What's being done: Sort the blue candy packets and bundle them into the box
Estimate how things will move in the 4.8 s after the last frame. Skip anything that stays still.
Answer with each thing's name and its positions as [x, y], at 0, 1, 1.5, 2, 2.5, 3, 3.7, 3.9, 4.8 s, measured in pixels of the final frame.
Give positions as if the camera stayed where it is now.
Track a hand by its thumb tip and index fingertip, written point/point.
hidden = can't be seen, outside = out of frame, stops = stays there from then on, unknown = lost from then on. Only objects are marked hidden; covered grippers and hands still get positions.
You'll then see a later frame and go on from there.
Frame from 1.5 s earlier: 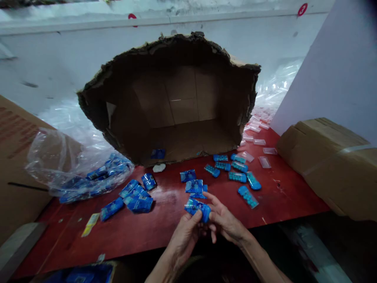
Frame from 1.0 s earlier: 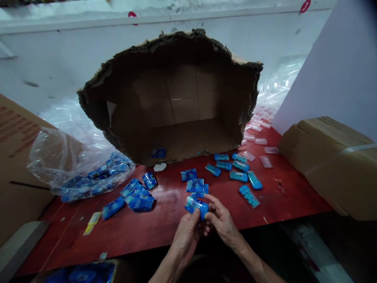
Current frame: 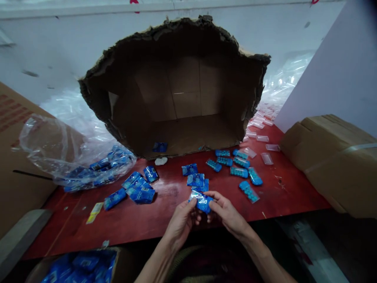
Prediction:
left hand: [196, 198]/[200, 206] [198, 198]/[201, 202] [196, 198]/[202, 202] [199, 197]/[206, 209] [200, 198]/[206, 208] [201, 198]/[207, 206] [204, 206]/[203, 205] [202, 203]/[201, 204] [197, 206]/[197, 211]
right hand: [209, 202]/[204, 194] [206, 205]/[206, 193] [205, 206]/[206, 189] [205, 208]/[204, 190] [209, 206]/[203, 193] [211, 203]/[204, 194] [207, 207]/[205, 201] [205, 210]/[203, 201] [204, 211]/[201, 203]

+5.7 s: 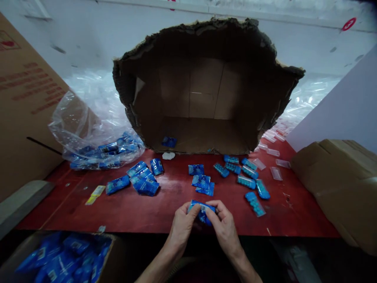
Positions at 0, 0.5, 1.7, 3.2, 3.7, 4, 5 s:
blue sleeved candy pack: [202, 211] [200, 213] [197, 213] [116, 206] stops
left hand: [200, 204]/[202, 210] [198, 208]/[203, 211] [198, 213]/[199, 214] [199, 193]/[198, 192] [200, 195]/[201, 190] [199, 192]/[199, 195] [194, 192]/[195, 197]
right hand: [208, 208]/[207, 207] [209, 210]/[207, 201] [206, 214]/[206, 204] [207, 192]/[202, 192] [206, 191]/[200, 197] [209, 190]/[206, 194] [218, 173]/[219, 170]

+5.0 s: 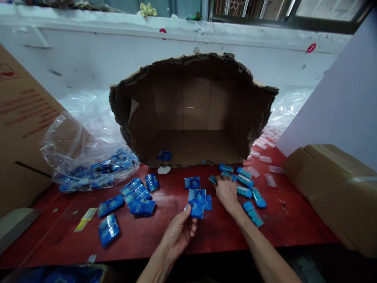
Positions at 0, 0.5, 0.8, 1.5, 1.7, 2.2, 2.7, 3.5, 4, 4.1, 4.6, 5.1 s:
clear container of turquoise candies: [214, 181] [210, 209] [211, 209] [208, 212] [208, 212] [208, 212] [207, 215] [209, 214] [207, 217] stops
right hand: [215, 184]/[215, 181] [214, 216]/[210, 206] [215, 215]/[208, 207] [213, 219]/[206, 211] [213, 220]/[206, 211] [213, 219]/[206, 210] [212, 223]/[206, 213] [213, 222]/[210, 212] [212, 227]/[207, 216] stops

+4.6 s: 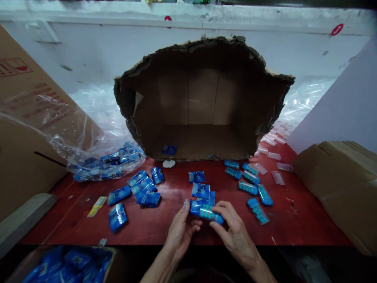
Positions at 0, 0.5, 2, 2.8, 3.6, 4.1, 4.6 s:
blue printed label sleeve: [196, 208] [195, 208] [206, 219] [205, 218] [141, 185] stops
clear container of turquoise candies: [211, 215] [211, 212] [208, 223] [207, 221] [142, 185] stops
left hand: [191, 203]/[197, 206] [189, 203]/[195, 206] [204, 218]/[210, 214] [207, 213]/[217, 219] [138, 196]/[153, 190] [198, 203]/[200, 202] [198, 203]/[199, 205]
right hand: [215, 222]/[210, 212] [217, 221]/[209, 211] [220, 242]/[206, 199] [212, 232]/[206, 202] [207, 192]/[205, 186] [208, 187]/[207, 189] [208, 187]/[208, 190]

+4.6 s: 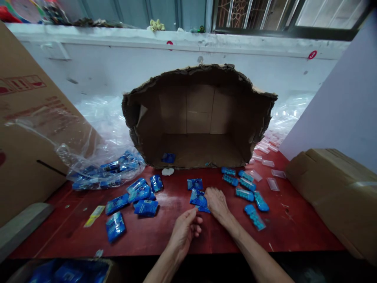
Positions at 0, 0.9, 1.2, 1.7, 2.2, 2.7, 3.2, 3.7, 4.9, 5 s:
blue printed label sleeve: [201, 200] [200, 204] [207, 207] [202, 210] [203, 211] [202, 211] [200, 212] [204, 214] [161, 191] [169, 181]
clear container of turquoise candies: [255, 217] [255, 217] [255, 217] [246, 210] [221, 209] [219, 212] [207, 216] [207, 218] [161, 190] [169, 182]
left hand: [197, 210]/[198, 213] [203, 204]/[202, 206] [207, 207]/[209, 211] [198, 210]/[198, 218] [198, 210]/[201, 218] [198, 210]/[202, 218] [202, 214]/[208, 223] [204, 218]/[212, 219] [161, 207]/[167, 205] [176, 211]/[180, 210]
right hand: [207, 194]/[206, 197] [205, 203]/[204, 209] [209, 205]/[207, 212] [244, 211]/[244, 200] [222, 213]/[222, 197] [218, 219]/[223, 206] [214, 224]/[209, 210] [213, 225]/[210, 205] [207, 198]/[205, 198] [206, 197]/[204, 201]

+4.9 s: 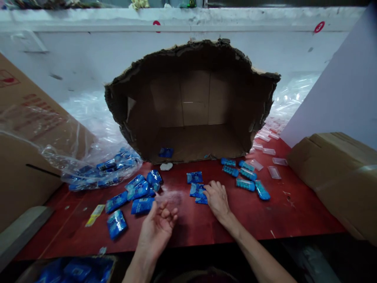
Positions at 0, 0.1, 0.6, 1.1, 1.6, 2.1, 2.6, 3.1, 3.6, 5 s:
blue printed label sleeve: [155, 189] [164, 178] stops
clear container of turquoise candies: [156, 188] [164, 179] stops
blue printed label sleeve: [199, 191] [199, 191] [194, 197] [198, 197] [201, 203] [197, 205] [197, 205] [197, 207] stops
clear container of turquoise candies: [231, 171] [231, 171] [231, 171] [231, 171] [231, 171] [222, 174] [213, 205] [213, 211] stops
left hand: [159, 204]/[165, 201] [175, 206]/[179, 205] [198, 199]/[200, 200] [205, 200]/[204, 203] [200, 201]/[199, 207] [195, 203]/[195, 209] [191, 202]/[195, 209] [192, 203]/[194, 210] [192, 204]/[195, 206] [196, 206]/[199, 207]
right hand: [206, 190]/[204, 191] [206, 189]/[204, 193] [206, 200]/[202, 194] [205, 196]/[205, 203] [214, 186]/[214, 182] [220, 179]/[218, 171] [214, 215]/[208, 197] [214, 220]/[209, 203] [216, 216]/[208, 204] [212, 217]/[207, 205]

